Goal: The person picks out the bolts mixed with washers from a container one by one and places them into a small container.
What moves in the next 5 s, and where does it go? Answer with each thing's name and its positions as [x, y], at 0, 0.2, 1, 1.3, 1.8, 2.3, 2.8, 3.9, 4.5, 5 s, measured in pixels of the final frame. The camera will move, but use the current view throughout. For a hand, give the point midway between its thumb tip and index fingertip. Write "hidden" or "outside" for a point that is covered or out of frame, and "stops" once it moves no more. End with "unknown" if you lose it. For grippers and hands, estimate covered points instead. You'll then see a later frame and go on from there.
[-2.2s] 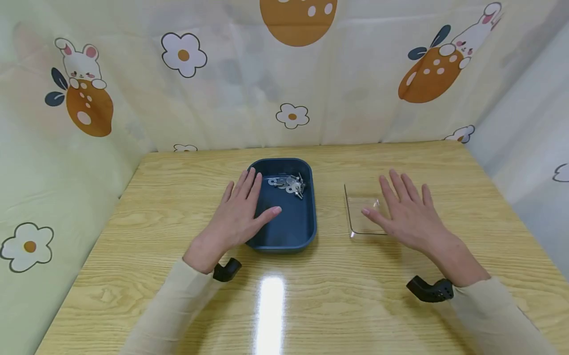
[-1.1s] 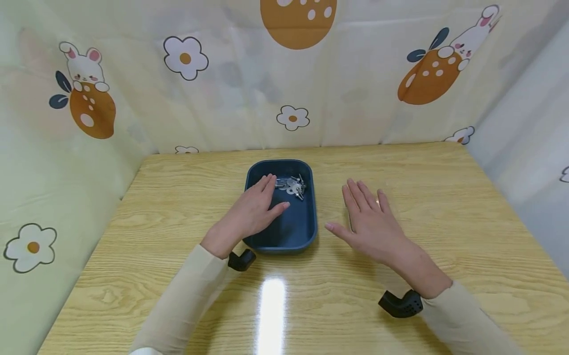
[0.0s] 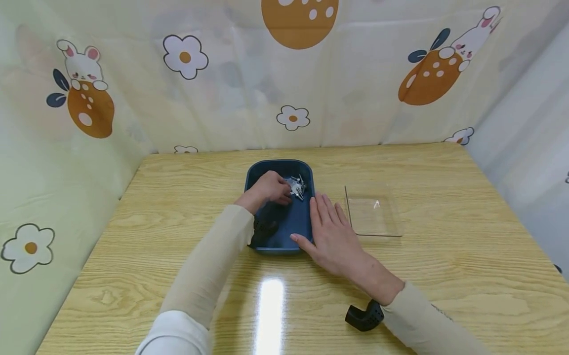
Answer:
thick silver bolt: hidden hidden hidden hidden hidden [302, 188] [313, 181] [360, 193] [369, 203] [377, 206]
left hand: [300, 189] [303, 189] [314, 197] [314, 196] [312, 195] [312, 187] [325, 173] [371, 187] [380, 197] [382, 202]

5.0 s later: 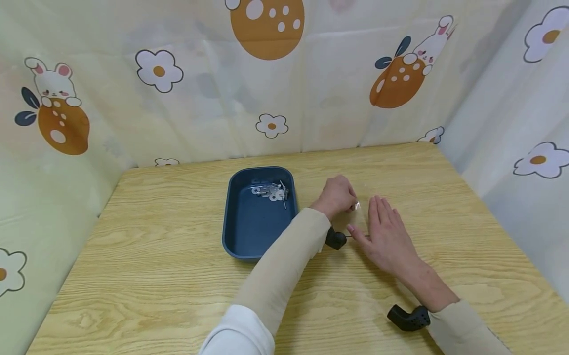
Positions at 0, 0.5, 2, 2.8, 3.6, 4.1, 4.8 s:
left hand: [361, 202] [361, 198] [318, 173] [285, 180] [293, 193] [297, 196] [296, 198]
right hand: [369, 211] [368, 211] [338, 205] unknown

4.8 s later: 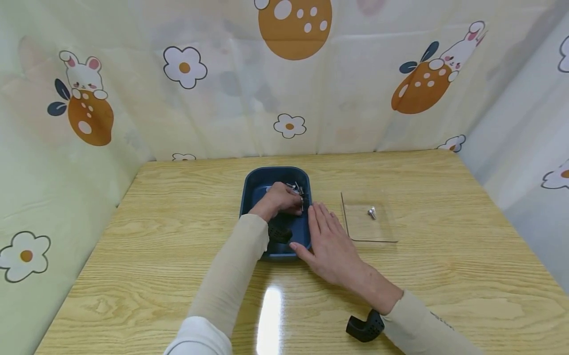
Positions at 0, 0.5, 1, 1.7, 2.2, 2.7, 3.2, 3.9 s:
thin silver bolt: hidden [301, 193] [307, 186] [339, 186] [356, 195] [367, 203] [371, 214] [377, 230]
left hand: [311, 199] [311, 194] [317, 184] [347, 184] [364, 193] [375, 202] [374, 213] [376, 214]

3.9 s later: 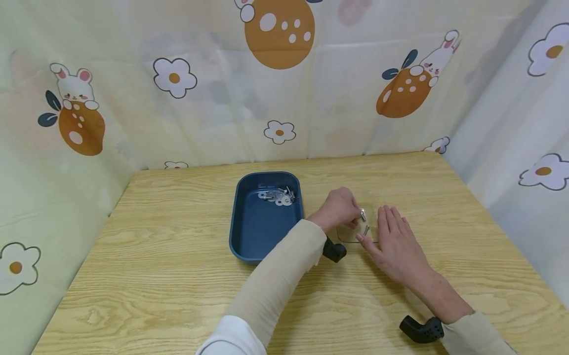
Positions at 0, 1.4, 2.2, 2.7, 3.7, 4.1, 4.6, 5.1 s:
left hand: [365, 215] [314, 185] [285, 185] [284, 189] [275, 192] [280, 200] [282, 200] [285, 200]
right hand: [377, 220] [341, 215] [305, 223] [304, 225] unknown

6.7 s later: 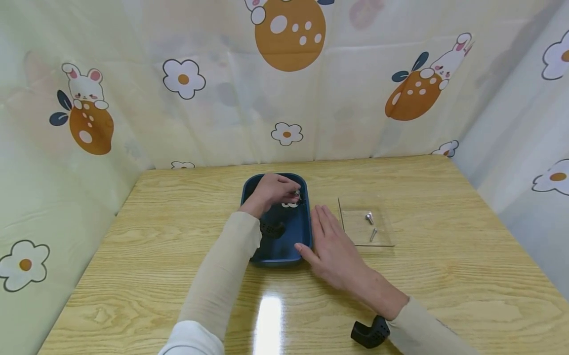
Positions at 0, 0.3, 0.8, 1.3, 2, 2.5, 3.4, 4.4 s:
short silver bolt: [297, 193] [304, 189] [321, 190] [348, 200] [360, 213] [371, 230] hidden hidden
left hand: [308, 187] [315, 183] [333, 184] [358, 193] [371, 207] [374, 214] [360, 196] [314, 183]
right hand: [314, 225] [332, 219] [367, 217] [383, 220] [383, 222] [383, 223] [381, 220] [346, 219]

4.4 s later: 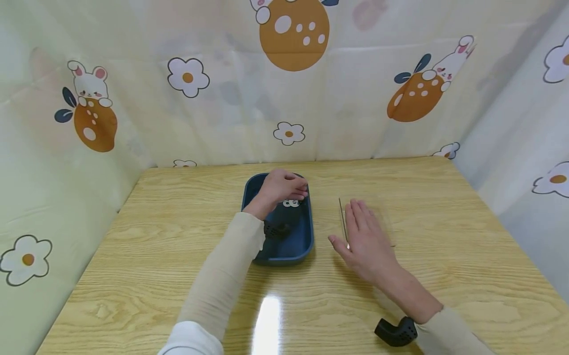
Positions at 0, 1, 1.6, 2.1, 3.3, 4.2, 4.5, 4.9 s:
small silver bolt: hidden hidden hidden hidden [302, 195] [304, 197] [306, 191] [316, 188]
left hand: [315, 182] [304, 191] [309, 192] [311, 195] [312, 194] [314, 191] [316, 183] [326, 181]
right hand: [347, 219] [314, 231] [313, 231] [313, 231] [313, 231] [314, 231] [319, 227] [337, 221]

